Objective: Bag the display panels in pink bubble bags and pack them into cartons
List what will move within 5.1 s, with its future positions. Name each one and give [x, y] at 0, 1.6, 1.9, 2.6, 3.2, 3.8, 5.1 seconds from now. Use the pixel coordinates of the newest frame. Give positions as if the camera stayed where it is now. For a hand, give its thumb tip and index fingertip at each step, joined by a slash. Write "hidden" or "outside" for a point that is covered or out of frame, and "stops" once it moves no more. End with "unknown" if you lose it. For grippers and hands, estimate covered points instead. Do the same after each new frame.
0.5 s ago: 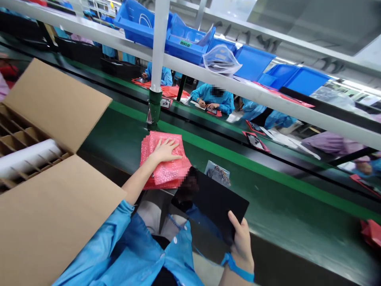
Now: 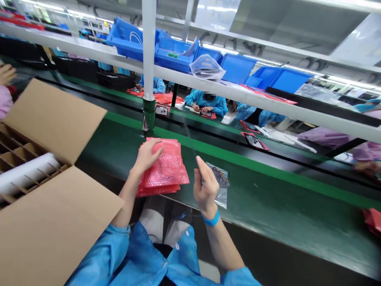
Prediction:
black display panel: [192, 147] hidden [163, 160] [161, 155] stops
black flex cable: hidden [218, 188] [208, 174] [160, 158] stops
right hand: [195, 172]/[193, 161] [219, 189]/[220, 194] [206, 172]/[207, 177] [157, 168]/[167, 171] [157, 170]/[165, 172] [158, 169]/[166, 172] [161, 172]/[166, 169]

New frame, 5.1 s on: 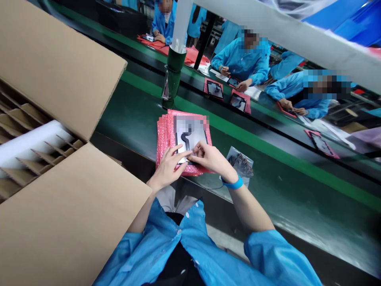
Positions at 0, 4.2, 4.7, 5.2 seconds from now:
black display panel: [191, 140] [234, 96] [225, 92] [214, 88]
pink bubble bag: [189, 145] [230, 102] [222, 98] [212, 93]
stack of pink bags and panels: [182, 148] [227, 110] [214, 101] [199, 91]
black flex cable: [186, 138] [219, 100] hidden hidden
right hand: [188, 157]/[194, 154] [238, 107]/[232, 109] unknown

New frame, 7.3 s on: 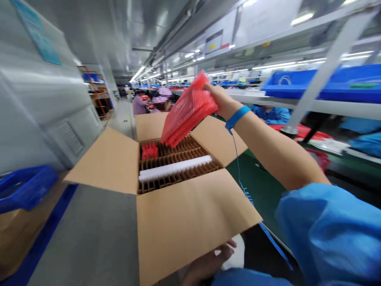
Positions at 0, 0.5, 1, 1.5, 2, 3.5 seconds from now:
bundle of pink-bagged panels: [188, 113] [256, 173] [346, 252] [314, 240] [319, 243] [319, 243]

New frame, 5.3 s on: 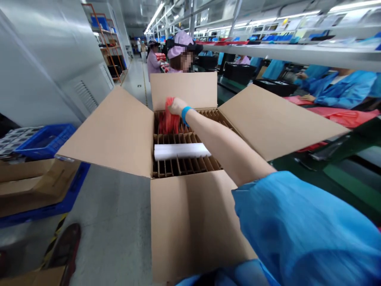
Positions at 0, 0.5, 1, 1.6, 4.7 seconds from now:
bundle of pink-bagged panels: [171, 118] [221, 34] hidden outside outside
bundle of pink-bagged panels: [161, 125] [161, 125] hidden hidden outside
right hand: [168, 113]/[171, 112] outside unknown

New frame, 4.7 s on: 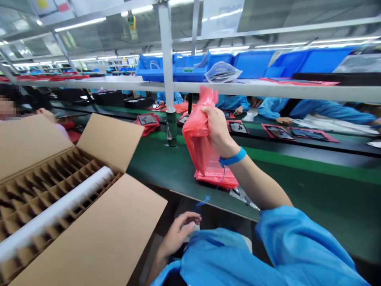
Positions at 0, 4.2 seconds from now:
bundle of pink-bagged panels: [200, 133] [187, 179]
cardboard carton with dividers: [65, 211] outside
right hand: [202, 103]/[202, 114] [77, 243]/[74, 217]

